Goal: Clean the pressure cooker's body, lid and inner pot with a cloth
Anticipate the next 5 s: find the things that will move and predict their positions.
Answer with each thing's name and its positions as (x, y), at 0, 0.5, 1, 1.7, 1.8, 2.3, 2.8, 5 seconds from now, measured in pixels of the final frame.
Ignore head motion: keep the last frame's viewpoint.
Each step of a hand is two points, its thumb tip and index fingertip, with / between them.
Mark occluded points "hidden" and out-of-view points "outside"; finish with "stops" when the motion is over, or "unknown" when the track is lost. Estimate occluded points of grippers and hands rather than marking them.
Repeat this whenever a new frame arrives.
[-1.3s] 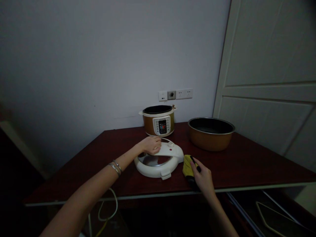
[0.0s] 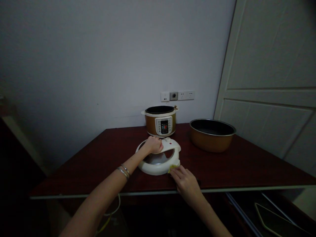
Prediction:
white pressure cooker lid: (158, 157) (158, 157) (158, 156) (158, 156) (158, 156) (158, 156) (158, 157) (163, 137)
yellow and black cloth: (174, 169) (185, 165) (179, 180) (156, 174) (146, 173) (198, 163) (198, 164) (197, 168)
left hand: (162, 145)/(159, 143) (162, 144)/(159, 143) (162, 144)/(159, 143) (162, 144)/(159, 143) (162, 144)/(160, 143) (162, 140)/(159, 139) (158, 142)/(154, 139) (145, 127)/(150, 129)
right hand: (178, 177)/(169, 172) (183, 164)/(183, 160) (169, 180)/(162, 175) (143, 178)/(139, 173) (148, 176)/(144, 172) (197, 159)/(196, 156) (196, 160)/(195, 156) (186, 129)/(186, 137)

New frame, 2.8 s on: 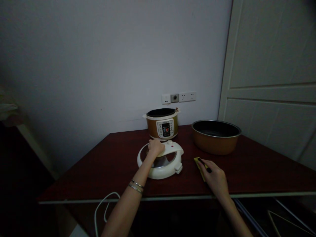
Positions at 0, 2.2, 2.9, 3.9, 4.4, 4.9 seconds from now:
white pressure cooker lid: (160, 160) (165, 140) (167, 142) (166, 144) (166, 146) (166, 148)
left hand: (160, 144)/(156, 142) (146, 131)/(151, 132) (141, 133)/(148, 133) (145, 135)/(147, 136) (145, 136)/(147, 138) (145, 137)/(147, 140)
right hand: (199, 163)/(198, 159) (188, 131)/(188, 139) (188, 134)/(185, 141) (186, 135)/(183, 142) (185, 136)/(184, 144) (185, 137)/(184, 144)

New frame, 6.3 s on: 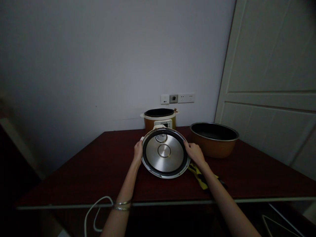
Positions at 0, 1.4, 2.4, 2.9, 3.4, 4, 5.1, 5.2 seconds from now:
yellow and black cloth: (200, 178) (193, 155) (159, 142) (152, 154) (150, 150) (153, 142) (154, 159) (153, 157)
right hand: (184, 142)/(185, 149) (192, 161)/(194, 148) (161, 147)/(158, 142) (156, 158)/(151, 154) (155, 156)/(150, 151) (156, 146)/(153, 143) (158, 162)/(152, 159) (158, 159)/(153, 156)

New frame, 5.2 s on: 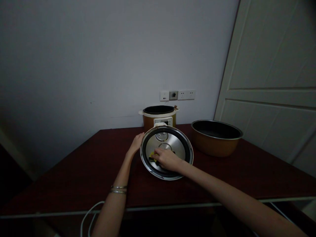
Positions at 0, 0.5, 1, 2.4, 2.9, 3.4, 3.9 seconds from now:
yellow and black cloth: (153, 157) (156, 147) (154, 146) (157, 153) (162, 161) (167, 162) (172, 160)
right hand: (158, 159)/(153, 156) (160, 152)/(155, 148) (159, 149)/(154, 148) (162, 156)/(157, 155) (170, 165)/(162, 165) (174, 165)/(166, 164) (177, 160)/(172, 159)

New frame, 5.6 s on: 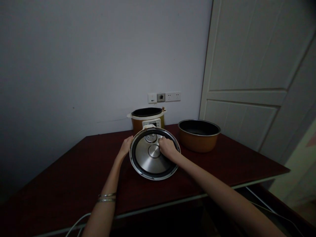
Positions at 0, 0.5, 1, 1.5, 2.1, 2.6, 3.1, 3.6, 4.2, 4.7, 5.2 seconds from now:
yellow and black cloth: hidden (163, 140) (156, 168) (160, 138) (161, 152) (161, 140) (160, 139) (152, 148) (163, 146) (155, 161) (151, 149)
right hand: (163, 144)/(161, 142) (165, 142)/(164, 142) (165, 171)/(154, 172) (163, 139)/(161, 139) (162, 158)/(158, 151) (157, 151)/(158, 140) (151, 149)/(157, 138) (142, 161)/(144, 149) (157, 155)/(159, 145) (141, 173)/(147, 162) (148, 157)/(142, 152)

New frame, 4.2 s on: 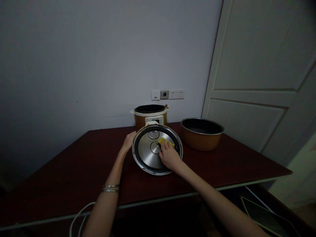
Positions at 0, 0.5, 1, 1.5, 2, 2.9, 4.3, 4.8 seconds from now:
yellow and black cloth: (165, 143) (157, 157) (154, 145) (160, 136) (157, 136) (160, 138) (150, 138) (157, 137)
right hand: (159, 151)/(161, 142) (144, 167)/(149, 157) (151, 153)/(144, 148) (162, 141)/(160, 138) (158, 140)/(157, 139) (163, 141)/(161, 140) (152, 141)/(150, 141) (156, 144)/(156, 136)

